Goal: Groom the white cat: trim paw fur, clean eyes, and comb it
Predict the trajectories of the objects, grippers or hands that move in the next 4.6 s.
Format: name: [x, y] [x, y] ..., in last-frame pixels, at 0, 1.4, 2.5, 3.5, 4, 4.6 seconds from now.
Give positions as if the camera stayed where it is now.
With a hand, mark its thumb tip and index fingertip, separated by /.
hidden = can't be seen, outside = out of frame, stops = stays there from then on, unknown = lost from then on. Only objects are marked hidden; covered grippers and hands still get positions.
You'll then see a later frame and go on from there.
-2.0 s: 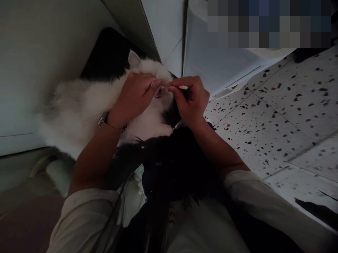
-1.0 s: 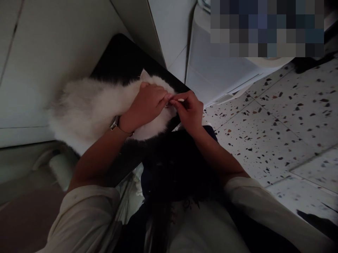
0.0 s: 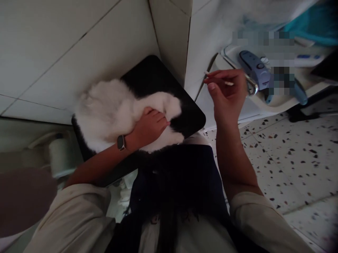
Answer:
white cotton swab: [219, 79] [189, 101] [195, 119] [203, 114] [196, 113] [184, 114]
fluffy white cat: [121, 118] [124, 115] [144, 100] [151, 98] [155, 98] [158, 97]
left hand: [168, 121]/[162, 127] [177, 100]/[183, 100] [175, 115]/[178, 125] unknown
right hand: [211, 85]/[217, 81] [183, 105]/[184, 105] [180, 127]/[180, 128] [206, 111]/[201, 113] [193, 113]/[194, 114] [183, 114]/[180, 117]

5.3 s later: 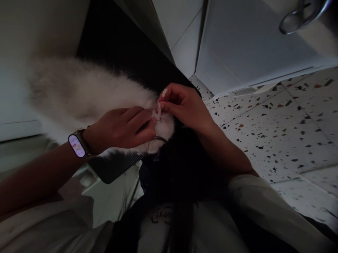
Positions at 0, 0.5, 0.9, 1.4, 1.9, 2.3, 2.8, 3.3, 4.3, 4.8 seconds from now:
white cotton swab: [161, 100] [177, 96] [170, 103] [167, 109] [163, 116] [160, 109] [162, 108] [163, 111] [178, 112] [168, 117]
left hand: [146, 123]/[146, 125] [147, 123]/[144, 128] [146, 125]/[144, 129] [151, 124]/[147, 128] stops
right hand: [155, 106]/[163, 104] [171, 92]/[179, 96] [164, 104]/[168, 104] [161, 113]/[163, 112] [159, 117]/[159, 121] [158, 113]/[161, 115] [157, 112]/[162, 112] [162, 114]/[162, 115] [176, 107]/[185, 113] [164, 116]/[167, 118]

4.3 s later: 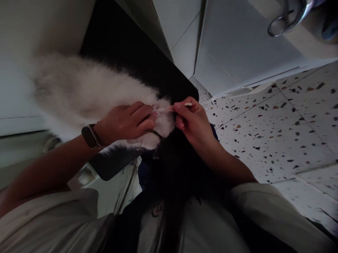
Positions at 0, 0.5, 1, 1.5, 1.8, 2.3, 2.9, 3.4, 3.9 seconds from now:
white cotton swab: [176, 107] [167, 111] [163, 104] [159, 106] [161, 102] [165, 101] [188, 88] [277, 126] [322, 145]
fluffy white cat: [99, 98] [99, 99] [98, 100] [99, 101] [99, 100] [100, 102] [98, 102] [88, 115] [88, 115]
left hand: [152, 116]/[150, 120] [152, 116]/[150, 122] [148, 115]/[150, 117] [149, 114]/[151, 117] [150, 113]/[152, 114] [151, 112]/[152, 112] [150, 112]/[149, 115] [142, 245]/[150, 236] [160, 149]/[153, 140]
right hand: [174, 101]/[182, 108] [163, 110]/[166, 112] [157, 110]/[159, 110] [159, 111]/[162, 111] [160, 109]/[163, 104] [156, 106]/[169, 100] [183, 78]/[195, 86] [273, 130]/[266, 126] [325, 145]/[330, 141]

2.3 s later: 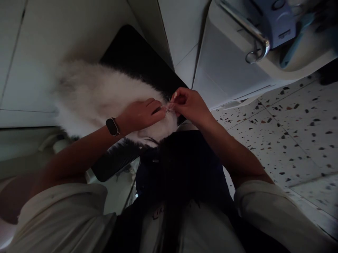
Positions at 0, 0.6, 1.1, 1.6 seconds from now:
white cotton swab: [171, 102] [191, 91] [256, 121] [290, 138]
fluffy white cat: [111, 102] [109, 102] [98, 113] [98, 113]
left hand: [158, 111]/[158, 111] [158, 111]/[155, 114] [157, 194]/[161, 195] [160, 152]/[154, 143]
right hand: [164, 105]/[174, 102] [188, 83]/[195, 91] [252, 122]/[250, 123] [291, 136]/[296, 135]

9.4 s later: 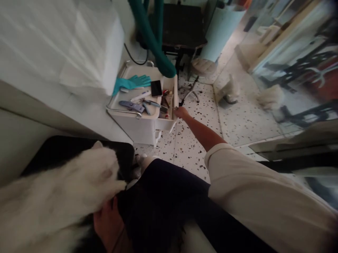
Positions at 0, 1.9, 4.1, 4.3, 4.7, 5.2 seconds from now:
metal grooming comb: hidden [179, 135] hidden [21, 235] [65, 197] [71, 189]
fluffy white cat: [61, 197] [61, 197] [83, 189] [89, 192] [93, 186] [95, 182]
right hand: [174, 112]/[177, 114] [156, 129]/[163, 129] unknown

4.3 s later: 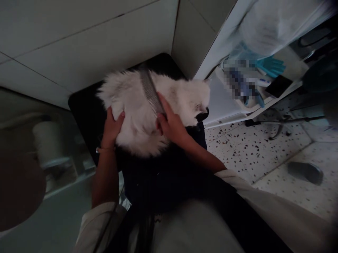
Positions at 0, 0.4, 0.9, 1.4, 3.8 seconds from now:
metal grooming comb: [152, 95] [166, 98] [168, 97] [110, 123] [115, 127]
fluffy white cat: [148, 109] [151, 110] [149, 111] [145, 110] [139, 115]
left hand: [124, 112]/[117, 103] [119, 120]/[121, 119] [114, 120]/[112, 120] [117, 122]/[111, 118] [121, 131]/[122, 130]
right hand: [161, 115]/[160, 93] [167, 111]/[168, 95] [168, 104]/[168, 91] [128, 134]/[120, 116] [125, 148]/[123, 136]

